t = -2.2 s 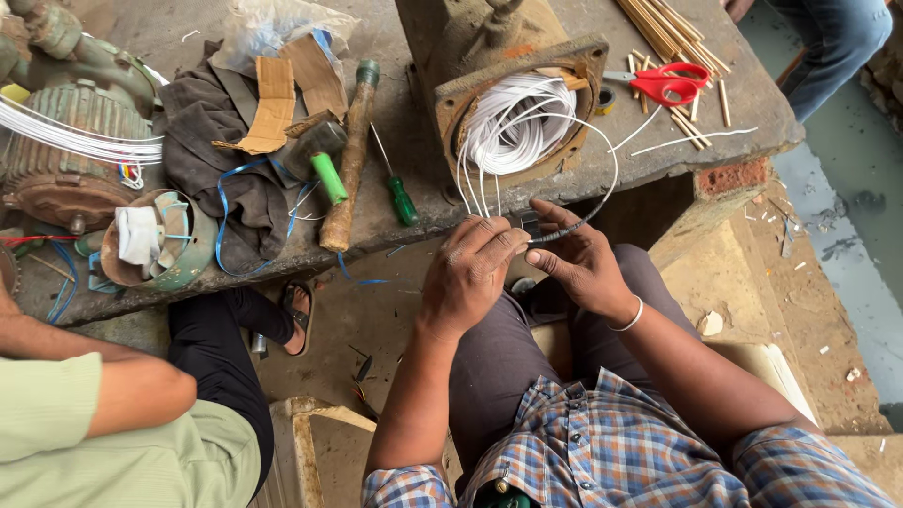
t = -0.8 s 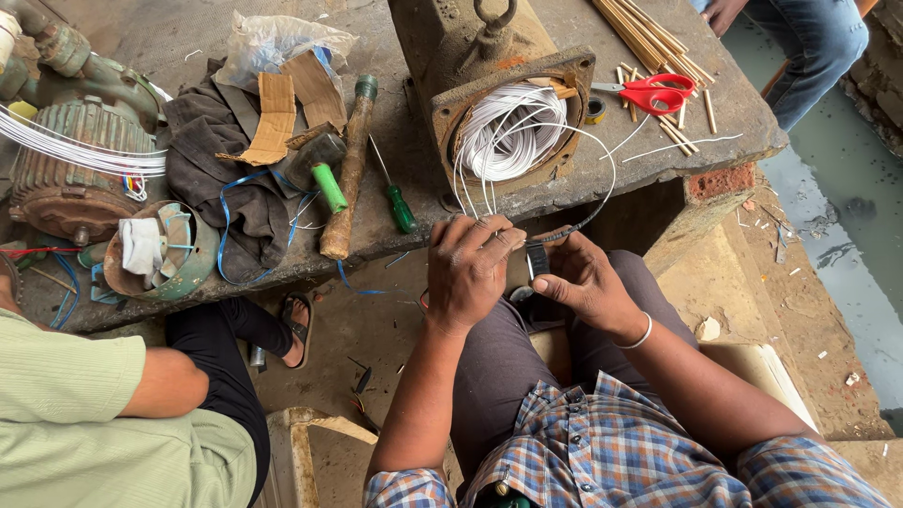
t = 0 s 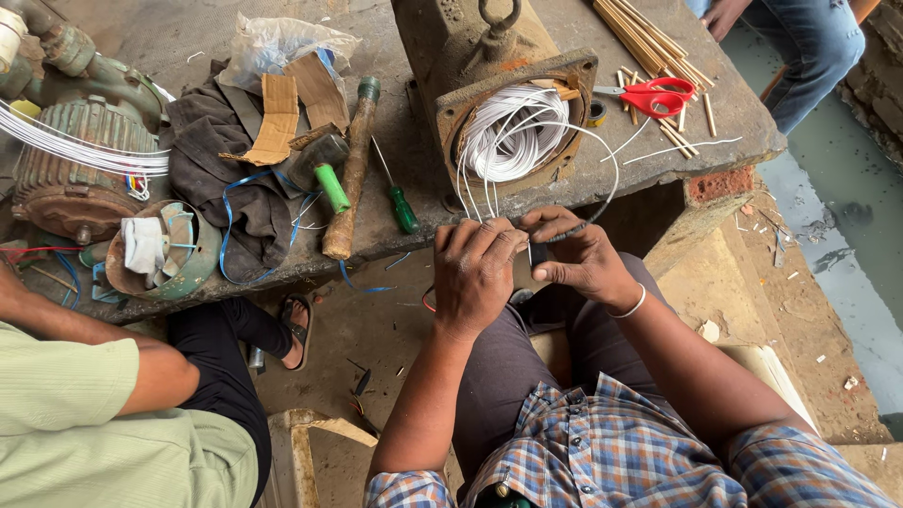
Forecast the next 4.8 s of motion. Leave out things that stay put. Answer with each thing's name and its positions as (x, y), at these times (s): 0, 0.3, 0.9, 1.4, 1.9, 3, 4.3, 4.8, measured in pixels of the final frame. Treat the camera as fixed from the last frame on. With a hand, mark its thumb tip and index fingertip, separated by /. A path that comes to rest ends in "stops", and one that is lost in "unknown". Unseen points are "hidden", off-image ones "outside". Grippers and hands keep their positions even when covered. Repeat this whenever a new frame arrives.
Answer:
black electrical tape roll: (538, 251) (541, 249) (536, 255) (539, 213) (541, 253) (533, 219) (539, 211) (546, 250)
right hand: (538, 278)/(535, 239) (541, 273)/(542, 232) (540, 287)/(537, 243) (542, 242)/(560, 211) (549, 285)/(545, 228) (534, 247)/(545, 207) (543, 242)/(562, 207) (550, 280)/(545, 227)

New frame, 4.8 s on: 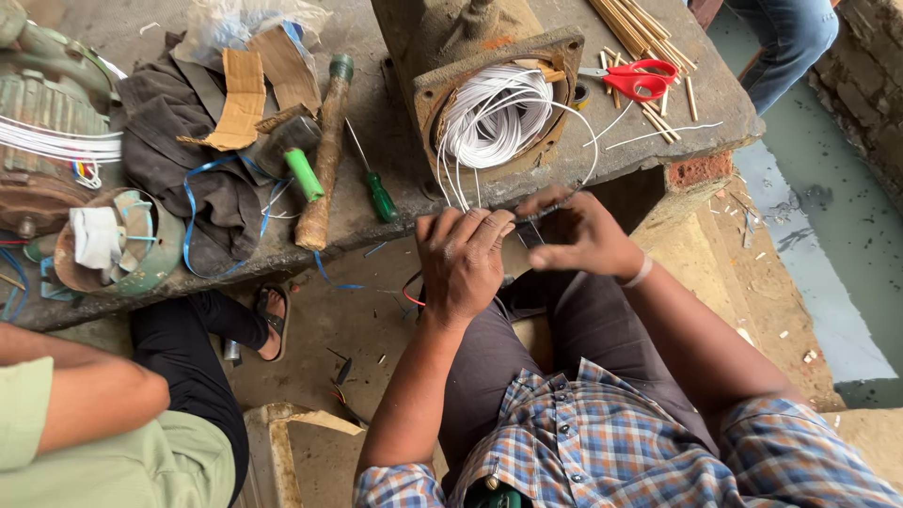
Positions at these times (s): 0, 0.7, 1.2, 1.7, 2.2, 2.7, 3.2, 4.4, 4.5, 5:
black electrical tape roll: (529, 237) (532, 237) (528, 234) (523, 201) (533, 242) (536, 232) (527, 213) (537, 241) (530, 234) (540, 236)
left hand: (504, 224)/(504, 216) (507, 228)/(509, 220) (511, 225)/(507, 221) (517, 233)/(516, 223) (506, 226)/(504, 222) (516, 229)/(512, 225) (519, 232)/(515, 225) (512, 229)/(512, 220) (508, 232)/(513, 217) (526, 232)/(523, 223)
right hand: (533, 267)/(529, 213) (535, 266)/(530, 216) (525, 264)/(518, 219) (524, 215)/(546, 182) (538, 273)/(532, 217) (528, 257)/(527, 220) (530, 218)/(542, 191) (546, 266)/(537, 215) (558, 269)/(543, 205) (532, 255)/(532, 218)

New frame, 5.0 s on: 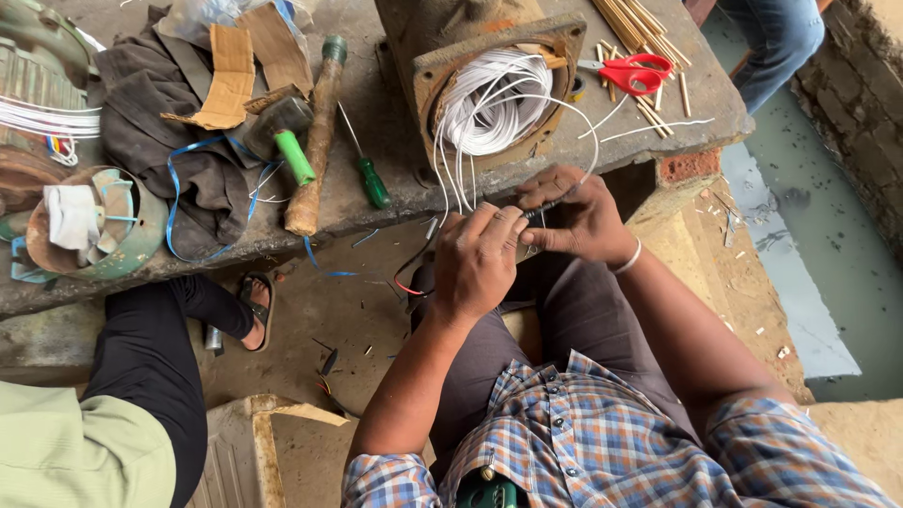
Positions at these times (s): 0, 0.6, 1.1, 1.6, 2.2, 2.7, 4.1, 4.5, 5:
right hand: (526, 245)/(527, 207) (532, 239)/(526, 207) (552, 265)/(539, 199) (524, 247)/(526, 211) (531, 243)/(524, 200) (551, 262)/(542, 201) (533, 247)/(535, 208) (531, 213)/(540, 171) (558, 264)/(542, 210)

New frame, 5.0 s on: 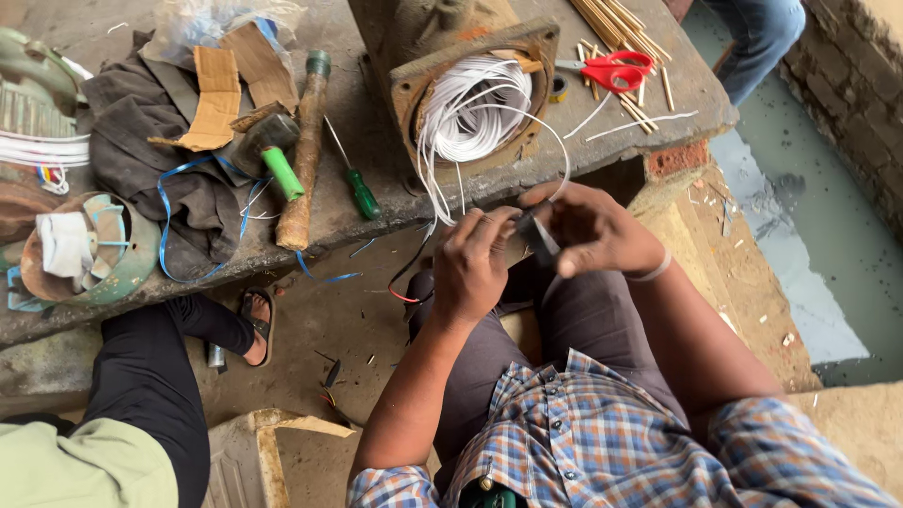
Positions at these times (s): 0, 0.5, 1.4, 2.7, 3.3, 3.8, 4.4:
left hand: (510, 223)/(508, 212) (517, 225)/(510, 218) (524, 230)/(519, 223) (517, 224)/(512, 223) (527, 233)/(520, 233) (517, 227)/(515, 220) (527, 236)/(525, 234)
right hand: (548, 263)/(530, 211) (535, 258)/(532, 218) (526, 253)/(531, 217) (529, 264)/(526, 224) (527, 210)/(536, 182) (547, 262)/(531, 215) (532, 259)/(533, 222)

